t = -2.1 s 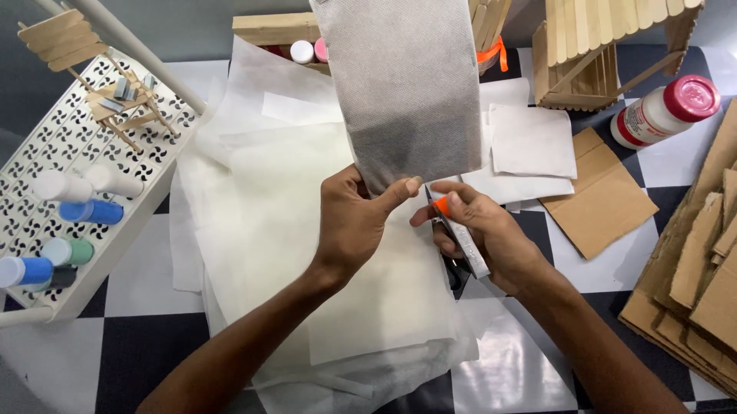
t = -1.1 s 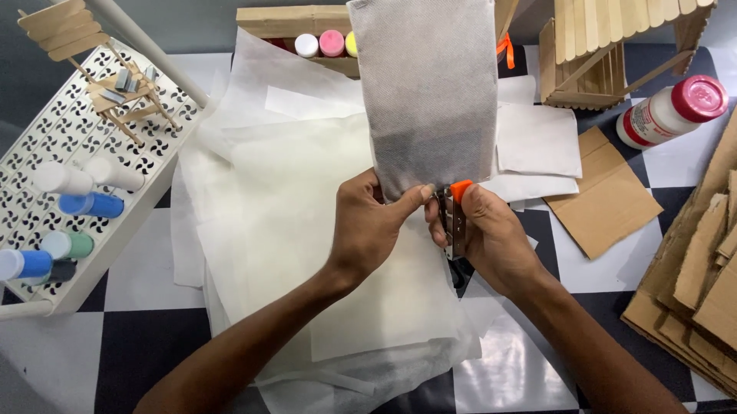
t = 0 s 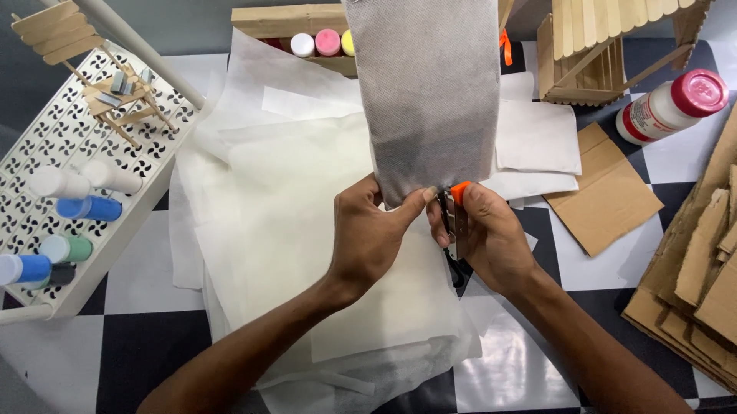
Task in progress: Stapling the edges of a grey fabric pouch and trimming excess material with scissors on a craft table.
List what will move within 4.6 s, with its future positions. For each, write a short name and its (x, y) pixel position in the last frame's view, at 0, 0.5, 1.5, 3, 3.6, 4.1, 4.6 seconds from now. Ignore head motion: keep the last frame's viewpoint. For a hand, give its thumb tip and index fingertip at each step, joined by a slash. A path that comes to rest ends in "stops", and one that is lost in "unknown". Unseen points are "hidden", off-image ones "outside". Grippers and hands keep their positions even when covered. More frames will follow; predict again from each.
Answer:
grey fabric pouch: (428, 92) (431, 95) (436, 97) (379, 87) (394, 86) (447, 118) (415, 99)
orange and metal stapler: (455, 220) (454, 219) (456, 222) (469, 187) (502, 199) (525, 205) (549, 210)
left hand: (441, 196)/(423, 201) (436, 196)/(418, 203) (450, 196)/(431, 211) (421, 174)/(403, 188) (439, 178)/(426, 186) (412, 174)/(412, 187) (400, 166)/(403, 176)
right hand: (467, 179)/(442, 199) (461, 182)/(444, 201) (460, 188)/(449, 207) (441, 188)/(469, 155) (433, 202)/(450, 165) (519, 177)/(516, 135) (465, 184)/(459, 170)

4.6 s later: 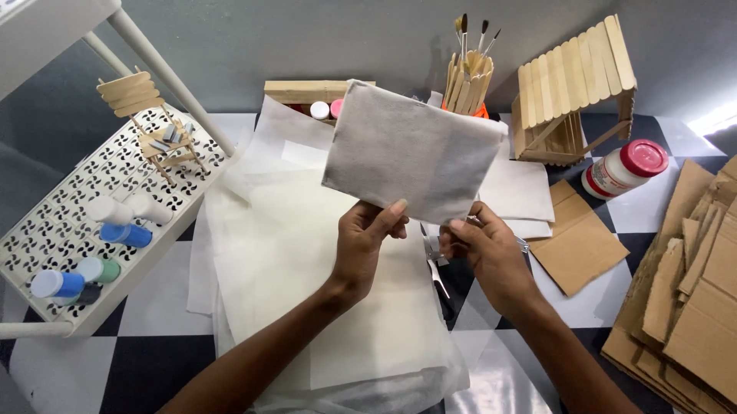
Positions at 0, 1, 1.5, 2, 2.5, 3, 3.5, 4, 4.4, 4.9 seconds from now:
grey fabric pouch: (412, 154) (416, 169) (412, 175) (408, 176) (402, 176) (409, 181) (413, 180) (407, 180) (411, 179) (391, 191)
left hand: (399, 206)/(402, 214) (422, 223)/(417, 225) (426, 224)/(422, 231) (428, 226)/(422, 226) (423, 225)/(414, 228) (430, 232)/(421, 232) (430, 231)/(425, 233) (430, 232)/(421, 234) (429, 232)/(421, 234) (402, 205)/(389, 185)
right hand: (453, 223)/(449, 212) (456, 221)/(452, 209) (454, 223)/(449, 210) (453, 223)/(448, 212) (447, 227)/(442, 213) (442, 230)/(443, 227) (440, 234)/(443, 232) (437, 233)/(440, 227) (457, 213)/(456, 203) (432, 231)/(425, 229)

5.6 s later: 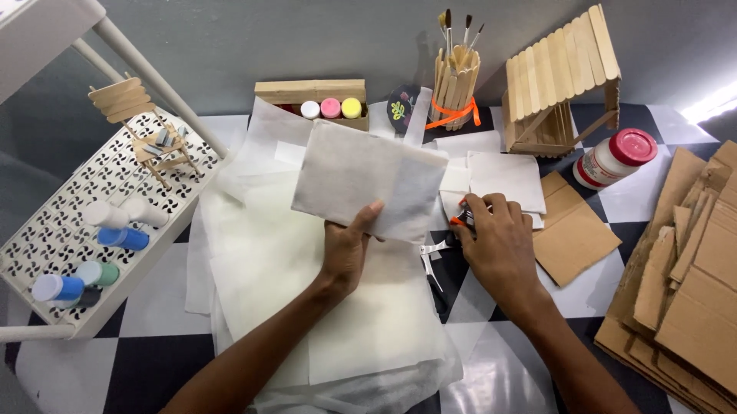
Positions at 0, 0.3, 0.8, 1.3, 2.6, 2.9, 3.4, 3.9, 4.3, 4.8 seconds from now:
orange and metal stapler: (466, 216) (471, 221) (488, 225) (484, 228) hidden hidden hidden hidden (536, 389) (536, 389)
small folded white fabric square: (506, 182) (506, 182) (516, 182) (515, 181) (517, 182) (526, 189) stops
larger folded white fabric piece: (456, 202) (456, 202) (468, 209) stops
left hand: (383, 200)/(368, 189) (381, 202)/(375, 195) (395, 214)/(391, 203) (404, 221)/(392, 210) (404, 218)/(395, 213) (404, 218)/(396, 214) (404, 215)/(399, 213) (411, 218)/(397, 212) (397, 221)/(394, 206) (396, 223)/(395, 213)
right hand: (455, 226)/(469, 200) (464, 228)/(477, 205) (485, 236)/(500, 211) (471, 226)/(487, 204) (477, 235)/(484, 220) (490, 243)/(496, 239) (493, 244)/(501, 257) (492, 260)/(507, 281) (481, 254)/(522, 265) (495, 325)/(538, 343)

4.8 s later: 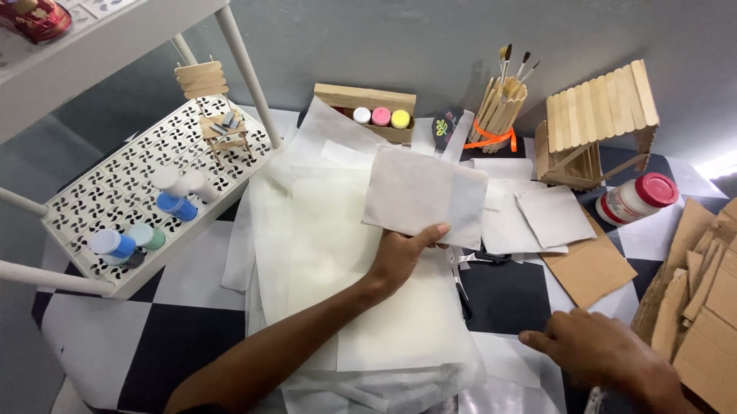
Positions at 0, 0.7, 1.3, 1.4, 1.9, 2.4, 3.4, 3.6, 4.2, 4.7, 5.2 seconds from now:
grey fabric pouch: (425, 197) (408, 173) (407, 175) (409, 176) (411, 174) (416, 178) (394, 170) (392, 170) (386, 167) (383, 164) (359, 156)
black-handled scissors: (455, 260) (455, 260) (455, 260) (455, 260) (455, 260) (455, 260) (455, 260) (465, 263) (472, 233) (469, 239) (466, 272)
left hand: (446, 225)/(442, 217) (434, 206)/(427, 200) (436, 204)/(427, 193) (436, 205)/(429, 192) (445, 218)/(441, 214) (453, 220)/(443, 216) (431, 208)/(428, 206) (429, 208)/(427, 207) (420, 204)/(421, 200) (416, 198)/(415, 196) (378, 199)/(370, 190)
right hand: (520, 336)/(559, 358) (452, 193)/(448, 195) (460, 205)/(464, 209) (460, 207)/(461, 209) (461, 208)/(462, 206) (454, 216)/(458, 209) (479, 272)/(477, 262) (480, 268)/(486, 267) (495, 242)/(493, 240) (486, 252)/(485, 245) (482, 274)/(486, 277)

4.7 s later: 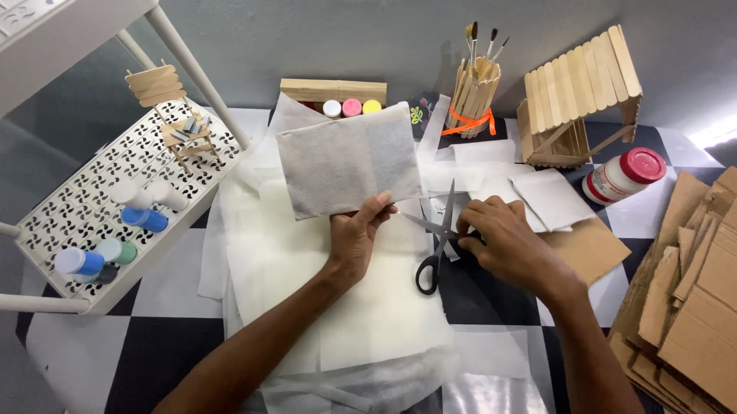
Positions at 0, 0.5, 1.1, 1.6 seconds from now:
grey fabric pouch: (349, 162) (327, 154) (395, 172) (454, 151)
black-handled scissors: (443, 233) (441, 267) stops
left hand: (385, 195)/(385, 193) (350, 197)/(342, 188) (380, 226)/(395, 204) (330, 167)/(317, 181)
right hand: (461, 245)/(460, 238) (458, 269)/(462, 272) (451, 215)/(451, 190) (483, 194)/(484, 189)

